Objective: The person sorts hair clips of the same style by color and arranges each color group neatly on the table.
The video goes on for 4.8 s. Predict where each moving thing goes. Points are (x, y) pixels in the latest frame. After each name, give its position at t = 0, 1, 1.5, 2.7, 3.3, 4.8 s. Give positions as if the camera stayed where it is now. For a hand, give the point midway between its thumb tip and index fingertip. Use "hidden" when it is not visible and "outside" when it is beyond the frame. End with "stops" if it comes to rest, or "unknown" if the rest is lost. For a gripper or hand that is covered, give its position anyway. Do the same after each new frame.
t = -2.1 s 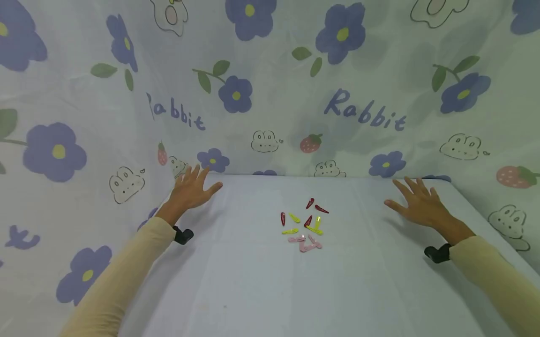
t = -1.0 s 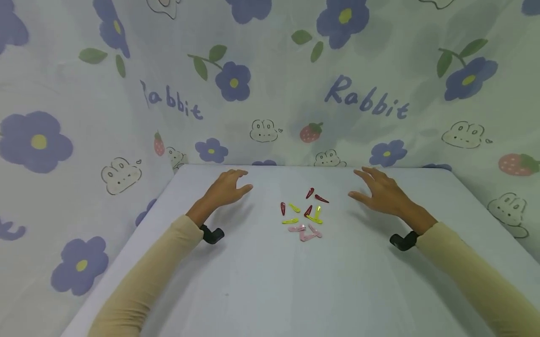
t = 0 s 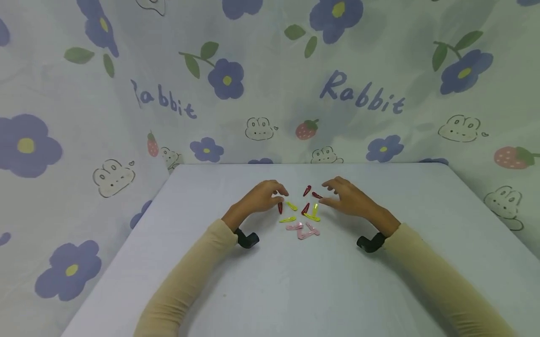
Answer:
yellow hair clip: (292, 206) (296, 204) hidden (254, 190) (246, 192) (249, 197)
yellow hair clip: (316, 209) (316, 207) hidden (292, 191) (266, 190) (255, 198)
left hand: (280, 199) (294, 210) (294, 210) (250, 185) (242, 186) (245, 192)
right hand: (318, 196) (311, 211) (314, 210) (287, 185) (261, 184) (251, 194)

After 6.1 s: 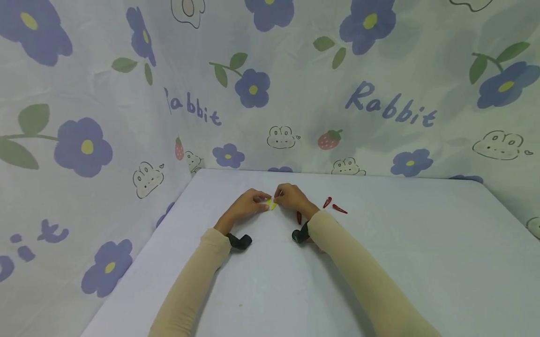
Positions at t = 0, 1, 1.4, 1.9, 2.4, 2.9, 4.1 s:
right hand: (270, 200) (298, 191) (315, 209) (332, 232) (331, 236) (335, 234) (336, 218)

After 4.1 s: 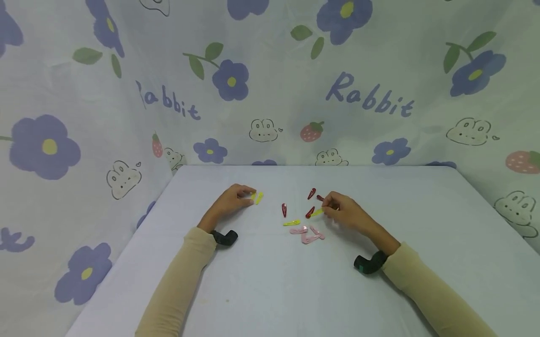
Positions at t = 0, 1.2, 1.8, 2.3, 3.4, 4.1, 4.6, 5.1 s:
yellow hair clip: (317, 213) (323, 211) (311, 202) (286, 195) (266, 200) stops
right hand: (320, 210) (316, 207) (301, 197) (280, 190) (260, 194) (259, 197) (261, 201) (261, 202)

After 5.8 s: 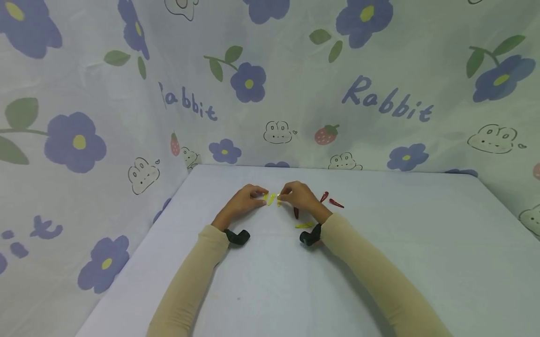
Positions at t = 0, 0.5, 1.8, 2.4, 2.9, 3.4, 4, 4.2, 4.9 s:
yellow hair clip: (304, 226) (304, 226) (304, 226) (303, 225) (303, 226) (304, 226) (299, 206) (296, 198) (293, 197)
right hand: (274, 199) (288, 196) (302, 225) (304, 227) (304, 227) (306, 227) (299, 203) (295, 195) (285, 190)

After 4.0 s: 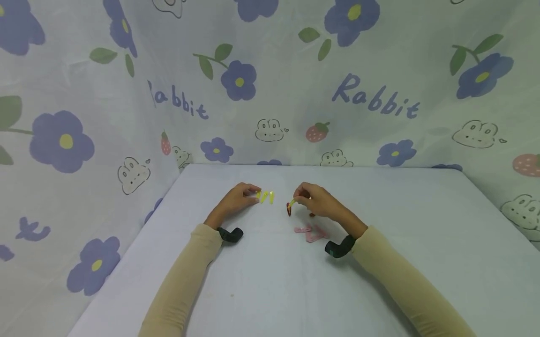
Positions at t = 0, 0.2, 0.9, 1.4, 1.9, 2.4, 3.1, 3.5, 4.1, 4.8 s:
yellow hair clip: (291, 203) (288, 195) (286, 194) (282, 196) stops
right hand: (291, 200) (287, 193) (277, 187) (275, 193) stops

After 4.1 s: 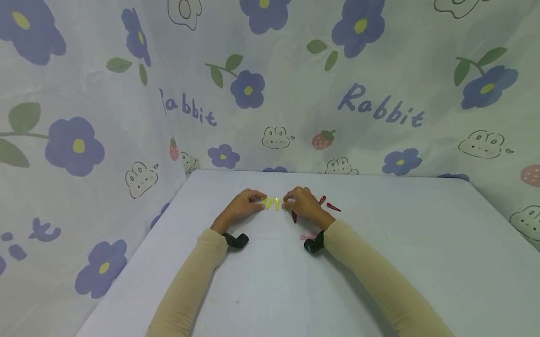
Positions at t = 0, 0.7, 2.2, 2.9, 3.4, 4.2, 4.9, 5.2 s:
dark red hair clip: (294, 216) (294, 216) (294, 216) (295, 217) (295, 214) (269, 198) (247, 209) (261, 216)
dark red hair clip: (318, 221) (318, 221) (318, 221) (319, 219) (320, 218) (312, 208) (299, 217) (284, 222)
left hand: (260, 202) (260, 202) (280, 206) (293, 212) (294, 216) (268, 197) (245, 208) (249, 212)
right hand: (278, 205) (279, 202) (325, 217) (316, 223) (319, 220) (306, 203) (286, 210) (273, 217)

